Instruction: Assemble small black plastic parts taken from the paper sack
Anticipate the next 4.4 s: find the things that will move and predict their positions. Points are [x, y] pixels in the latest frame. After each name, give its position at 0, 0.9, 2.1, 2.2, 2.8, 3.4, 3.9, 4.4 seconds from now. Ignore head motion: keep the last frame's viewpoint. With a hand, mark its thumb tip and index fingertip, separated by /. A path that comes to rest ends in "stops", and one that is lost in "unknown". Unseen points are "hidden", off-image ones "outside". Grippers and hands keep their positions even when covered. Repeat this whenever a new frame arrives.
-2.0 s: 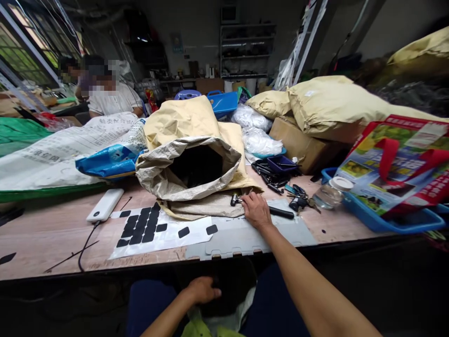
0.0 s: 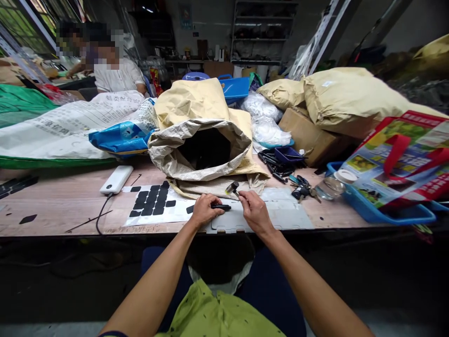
small hammer with black handle: [251, 205] [261, 208] [265, 198] [265, 198] [265, 198] [265, 198] [248, 212] [252, 214]
black plastic part: [220, 206] [221, 207] [225, 258] hidden hidden hidden hidden hidden
left hand: [223, 210]/[221, 205] [223, 210]/[222, 205] [229, 265]/[229, 259] [237, 261]/[240, 256] unknown
right hand: [242, 196]/[237, 192] [246, 196]/[242, 192] [247, 191]/[246, 188] [247, 191]/[246, 188] [247, 191]/[247, 189] [247, 190]/[247, 188] [234, 198]/[228, 193] [237, 199]/[231, 194]

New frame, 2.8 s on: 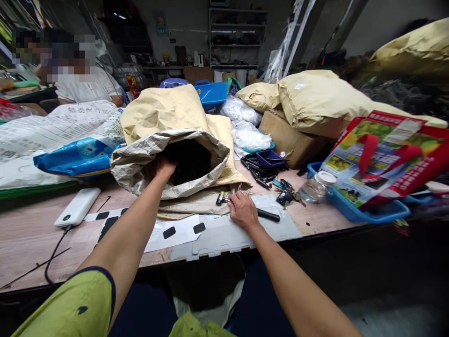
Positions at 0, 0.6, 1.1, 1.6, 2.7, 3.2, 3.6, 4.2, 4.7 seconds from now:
small hammer with black handle: [249, 209] [249, 208] [229, 231] [234, 233] [250, 207] [251, 208] [251, 208] [251, 207] [243, 217]
black plastic part: hidden [204, 218] [203, 219] [204, 219] [206, 280] hidden hidden hidden hidden
right hand: [230, 203]/[230, 200] [230, 202]/[230, 200] [213, 217]/[207, 210] [216, 217]/[211, 210] [230, 201]/[229, 195] [231, 201]/[229, 195] [231, 201]/[230, 196] [231, 201]/[230, 196] [227, 203]/[224, 198]

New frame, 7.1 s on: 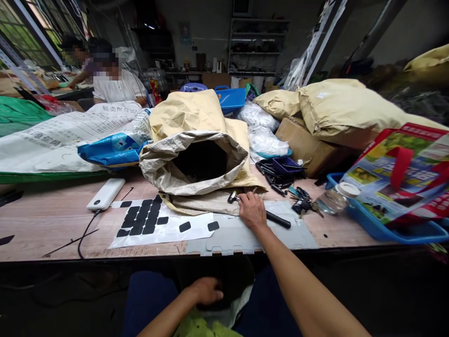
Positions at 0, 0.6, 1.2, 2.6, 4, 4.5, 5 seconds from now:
small hammer with black handle: [260, 212] [260, 211] [261, 211] [251, 236] [262, 210] stops
black plastic part: hidden hidden [218, 218] [216, 219] [211, 274] hidden hidden
right hand: [240, 202]/[240, 198] [241, 202]/[240, 198] [241, 202]/[240, 198] [231, 216]/[225, 210] [242, 201]/[241, 196] stops

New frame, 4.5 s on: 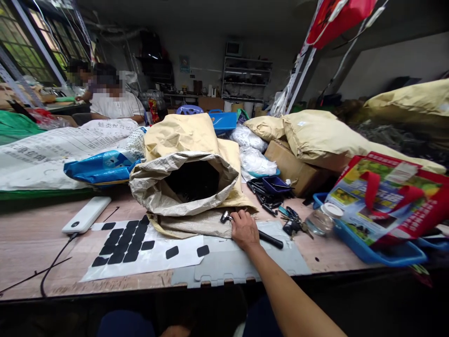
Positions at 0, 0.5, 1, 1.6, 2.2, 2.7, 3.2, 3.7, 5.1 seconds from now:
small hammer with black handle: [253, 232] [252, 230] [253, 231] [252, 232] [251, 231] [252, 232] [233, 263] [235, 263] [255, 233]
black plastic part: hidden hidden hidden hidden [207, 240] [208, 240] [206, 242] [208, 239] [199, 314]
left hand: [204, 313]/[205, 304] [210, 288]/[217, 283] [183, 198]/[184, 193] [190, 180]/[185, 178] [206, 245]/[207, 239] [206, 244]/[206, 238] [206, 245]/[207, 239] [206, 244]/[208, 238] [204, 319]/[206, 317]
right hand: [233, 221]/[232, 217] [233, 221]/[232, 217] [232, 221]/[232, 217] [232, 222]/[231, 217] [232, 221]/[231, 217] [233, 220]/[232, 217] [220, 243]/[215, 236] [218, 248]/[213, 238] [235, 222]/[235, 218]

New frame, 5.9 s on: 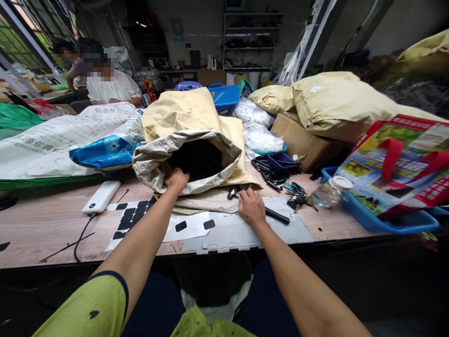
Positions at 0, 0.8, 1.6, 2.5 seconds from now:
small hammer with black handle: [259, 208] [259, 209] [245, 231] [263, 208]
left hand: [189, 173]/[183, 174] [216, 219]/[214, 213] stops
right hand: [241, 199]/[240, 195] [240, 199]/[239, 196] [227, 215]/[222, 209] [242, 198]/[238, 196]

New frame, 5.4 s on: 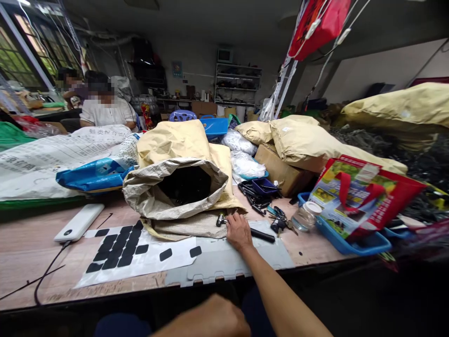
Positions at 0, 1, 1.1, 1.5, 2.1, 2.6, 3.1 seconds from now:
small hammer with black handle: [246, 229] [246, 230] [246, 230] [246, 229] [223, 259] [227, 271] [248, 235]
black plastic part: hidden [202, 231] [197, 239] [199, 246] stops
left hand: [240, 331]/[242, 331] [201, 232]/[199, 231] [198, 240]/[197, 239] [204, 249]/[200, 243] stops
right hand: [229, 224]/[228, 220] [228, 224]/[228, 220] [228, 224]/[227, 220] [228, 223]/[227, 219] [210, 243]/[205, 235] [212, 248]/[207, 241] [230, 222]/[228, 219]

